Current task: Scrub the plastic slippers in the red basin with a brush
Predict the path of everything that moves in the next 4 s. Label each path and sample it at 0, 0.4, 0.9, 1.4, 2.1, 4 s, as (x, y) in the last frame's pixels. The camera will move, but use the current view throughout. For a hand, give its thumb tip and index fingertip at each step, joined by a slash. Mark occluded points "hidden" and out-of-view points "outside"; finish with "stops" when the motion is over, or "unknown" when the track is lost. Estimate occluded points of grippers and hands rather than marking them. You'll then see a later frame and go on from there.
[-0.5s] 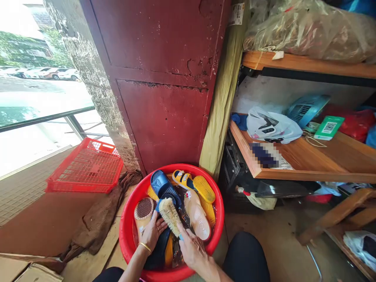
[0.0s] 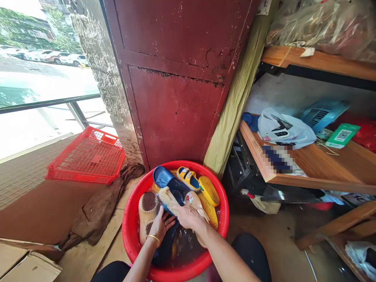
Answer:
scrub brush with light blue handle: (173, 204) (178, 209) (185, 215) (198, 215) (198, 225) (179, 202)
blue slide slipper: (169, 227) (171, 219) (165, 217) (167, 221) (168, 225) (158, 225)
left hand: (163, 206)/(168, 205) (165, 206)/(170, 204) (179, 210)/(176, 220) (186, 217)/(176, 230) (190, 224)/(185, 238) (181, 220)/(179, 227)

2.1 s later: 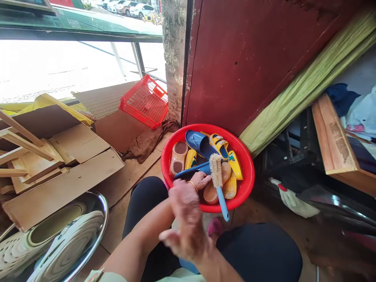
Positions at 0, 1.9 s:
scrub brush with light blue handle: (218, 182) (207, 158)
blue slide slipper: (194, 170) (186, 165)
left hand: (212, 178)/(205, 185) (205, 171)/(201, 176)
right hand: (170, 231)/(172, 198) (214, 174)/(207, 161)

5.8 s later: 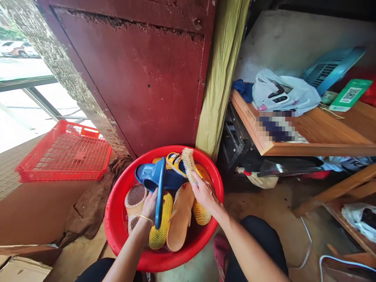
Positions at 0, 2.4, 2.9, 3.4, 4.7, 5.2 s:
scrub brush with light blue handle: (192, 170) (171, 206) (166, 228) (176, 183) (181, 198) (172, 218)
blue slide slipper: (159, 188) (160, 198) (154, 198) (160, 206) (166, 203) (145, 202)
left hand: (159, 190)/(163, 187) (158, 197)/(155, 192) (153, 198)/(147, 194) (158, 220)/(156, 203) (162, 212)/(157, 199) (140, 199)/(139, 197)
right hand: (194, 184)/(190, 172) (174, 214)/(169, 212) (176, 245)/(168, 242) (185, 199)/(178, 187) (175, 197)/(171, 195) (182, 232)/(173, 226)

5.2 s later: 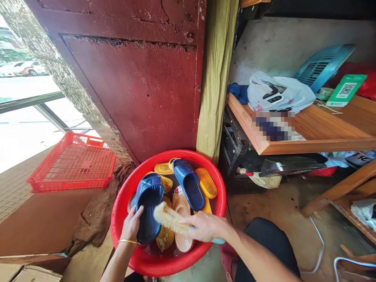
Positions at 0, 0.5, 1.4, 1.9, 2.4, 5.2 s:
scrub brush with light blue handle: (176, 222) (183, 198) (167, 208) (173, 194) (175, 190) (207, 176)
blue slide slipper: (149, 207) (157, 200) (163, 199) (166, 201) (158, 212) (166, 197)
left hand: (144, 204)/(144, 202) (158, 211)/(151, 201) (159, 215)/(162, 208) (162, 223)/(164, 214) (147, 212)/(156, 211) (189, 185)/(177, 182)
right hand: (186, 235)/(177, 230) (191, 217)/(185, 204) (183, 219)/(171, 206) (188, 208)/(177, 195) (187, 211)/(177, 199) (208, 186)/(206, 170)

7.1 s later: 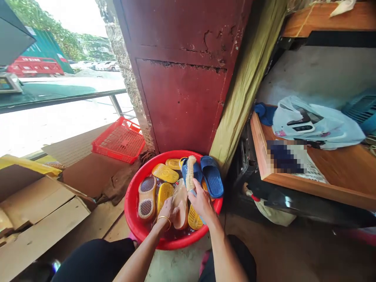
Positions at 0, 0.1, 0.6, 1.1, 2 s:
scrub brush with light blue handle: (190, 176) (189, 177) (183, 198) (176, 191) (183, 205)
beige flip-flop: (180, 205) (180, 207) (166, 217) (163, 211) (159, 201)
left hand: (176, 209)/(175, 201) (174, 207)/(174, 205) (163, 205)/(164, 205) unknown
right hand: (192, 193)/(193, 178) (190, 192)/(191, 178) (193, 210)/(186, 202) (182, 206)/(175, 198) (189, 218)/(181, 208)

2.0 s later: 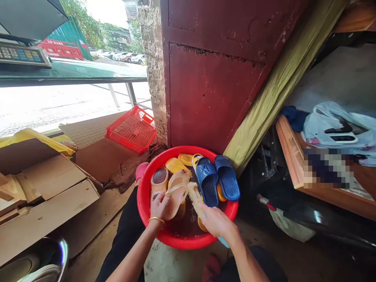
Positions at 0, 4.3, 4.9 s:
scrub brush with light blue handle: (198, 203) (197, 177) (187, 185)
beige flip-flop: (175, 195) (215, 181) (215, 181)
yellow slipper with cartoon decoration: (182, 208) hidden (177, 196)
right hand: (204, 218)/(195, 206) (203, 198)/(200, 185) (192, 204)/(186, 195)

